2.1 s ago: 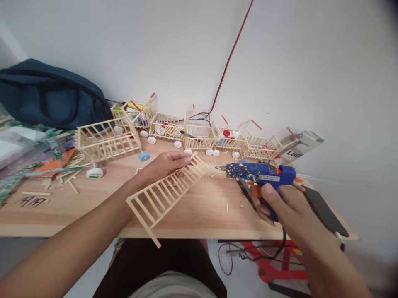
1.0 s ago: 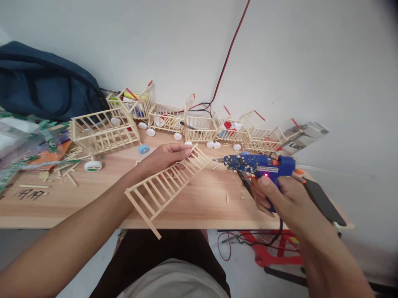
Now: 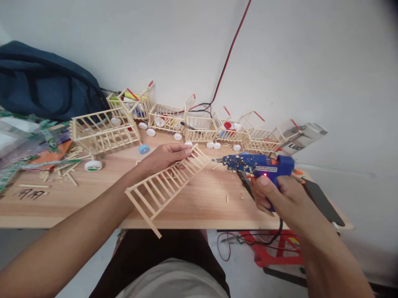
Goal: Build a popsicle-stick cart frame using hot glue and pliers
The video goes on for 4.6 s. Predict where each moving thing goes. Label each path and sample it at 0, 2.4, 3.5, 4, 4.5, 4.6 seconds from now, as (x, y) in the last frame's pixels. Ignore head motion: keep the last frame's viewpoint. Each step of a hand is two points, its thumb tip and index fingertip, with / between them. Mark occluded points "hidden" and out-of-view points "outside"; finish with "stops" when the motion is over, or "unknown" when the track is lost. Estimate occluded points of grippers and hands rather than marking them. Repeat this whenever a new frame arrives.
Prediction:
blue hot glue gun: (261, 166) (266, 162) (358, 74) (300, 170) (284, 189) (284, 189)
L-shaped wooden stick frame: (168, 184) (167, 182) (171, 174) (161, 165) (145, 158) (141, 160)
left hand: (195, 152)/(194, 152) (192, 151)/(193, 151) (186, 147)/(184, 148) (176, 136)/(176, 133) (162, 122)/(163, 122) (157, 121)/(159, 122)
right hand: (256, 178)/(266, 202) (261, 173)/(262, 196) (300, 112)/(291, 114) (294, 177)/(294, 170) (286, 191)/(290, 179) (282, 184)/(283, 172)

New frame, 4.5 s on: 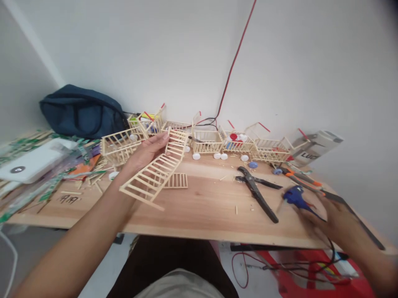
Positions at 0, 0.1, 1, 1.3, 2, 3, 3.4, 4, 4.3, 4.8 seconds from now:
L-shaped wooden stick frame: (159, 169) (156, 170) (189, 181) (197, 181) (213, 185) (216, 191) stops
flat wooden stick ladder panel: (175, 180) (175, 180) (175, 180) (175, 180) (176, 179) (174, 171) (174, 171) (178, 174) stops
left hand: (173, 138)/(174, 137) (169, 138)/(171, 137) (191, 151)/(192, 150) (189, 157)/(191, 154) (179, 184)/(179, 170) (186, 161)/(188, 164) (184, 160)/(189, 163) (192, 163)/(190, 163) stops
right hand: (302, 203)/(306, 191) (294, 195)/(295, 182) (199, 161)/(195, 164) (203, 161)/(199, 169) (211, 162)/(210, 173) (217, 165)/(218, 176) (216, 166)/(215, 176) (216, 166)/(217, 178) (216, 166)/(222, 179) (216, 166)/(222, 179)

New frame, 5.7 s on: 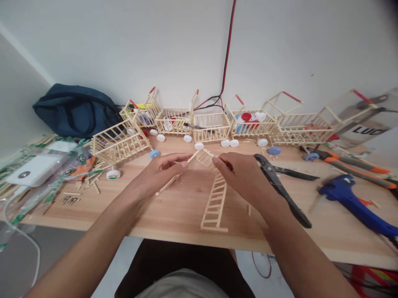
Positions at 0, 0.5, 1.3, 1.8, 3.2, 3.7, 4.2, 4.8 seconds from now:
L-shaped wooden stick frame: (217, 190) (215, 190) (213, 189) (212, 188) (213, 190) (213, 190) (207, 185) (201, 160)
flat wooden stick ladder panel: (177, 174) (180, 173) (179, 172) (179, 174) (180, 177) (179, 176) (177, 167) (164, 158)
left hand: (190, 163)/(193, 156) (194, 162)/(195, 160) (194, 162)/(196, 159) (194, 164)/(195, 161) (194, 166)/(198, 167) (194, 167)/(198, 166) (187, 164)/(197, 156) (180, 163)/(192, 156)
right hand: (216, 160)/(226, 173) (214, 161)/(222, 172) (211, 164)/(220, 172) (211, 165)/(219, 173) (212, 167)/(221, 178) (211, 166)/(221, 178) (213, 163)/(219, 167) (218, 156)/(210, 138)

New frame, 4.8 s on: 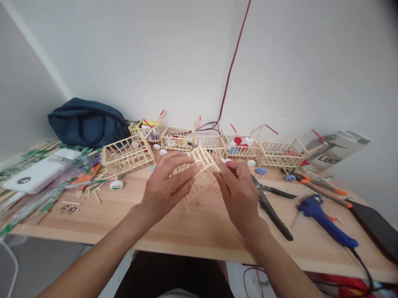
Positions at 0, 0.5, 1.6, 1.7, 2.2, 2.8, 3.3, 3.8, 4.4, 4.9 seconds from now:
L-shaped wooden stick frame: (205, 175) (207, 178) (209, 181) stops
flat wooden stick ladder panel: (179, 171) (182, 171) (184, 172) (184, 172) (184, 173) (185, 173) (184, 175) (184, 173) stops
left hand: (191, 177)/(202, 171) (191, 180)/(202, 171) (190, 183)/(202, 173) (190, 184)/(202, 173) (190, 184)/(203, 174) (190, 183)/(205, 173) (191, 181)/(201, 169) (190, 181)/(203, 170) (191, 186)/(205, 175) (192, 186)/(205, 175)
right hand: (219, 173)/(214, 158) (221, 177)/(216, 159) (222, 180)/(213, 164) (222, 180)/(213, 164) (223, 181)/(213, 165) (223, 180)/(213, 164) (221, 179)/(213, 161) (222, 180)/(214, 162) stops

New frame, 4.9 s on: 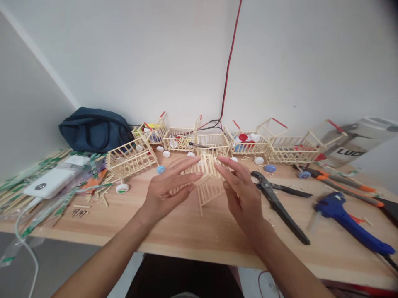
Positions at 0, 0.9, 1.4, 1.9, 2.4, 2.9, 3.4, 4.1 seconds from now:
L-shaped wooden stick frame: (211, 182) (219, 183) (221, 185) (229, 185) (225, 187) (222, 186) (221, 193) (219, 187)
flat wooden stick ladder panel: (186, 175) (189, 177) (190, 178) (194, 178) (193, 180) (191, 184) (190, 186) (190, 182)
left hand: (192, 188)/(204, 176) (194, 182)/(199, 169) (195, 182)/(198, 161) (199, 183)/(206, 167) (198, 183)/(205, 167) (200, 180)/(206, 163) (199, 176)/(201, 161) (199, 170)/(199, 159)
right hand: (226, 182)/(215, 165) (224, 177)/(228, 155) (225, 178)/(231, 151) (230, 175)/(234, 154) (230, 174)/(226, 158) (230, 166)/(221, 159) (224, 163)/(216, 161) (216, 159)/(211, 164)

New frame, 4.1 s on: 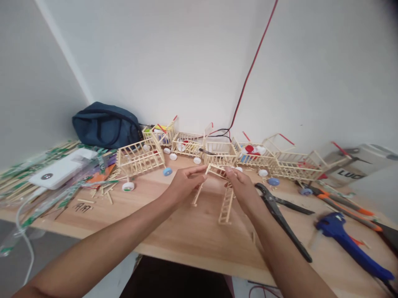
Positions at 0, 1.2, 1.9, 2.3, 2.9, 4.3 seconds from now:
flat wooden stick ladder panel: (199, 187) (199, 190) (205, 196) stops
left hand: (209, 176)/(208, 166) (210, 180)/(208, 171) (212, 182)/(204, 181) (209, 186)/(202, 183) (211, 183)/(203, 181) (213, 184)/(204, 181)
right hand: (226, 168)/(219, 172) (225, 171)/(219, 181) (227, 173)/(220, 178) (222, 175)/(220, 181) (225, 173)/(221, 181) (225, 173)/(219, 180)

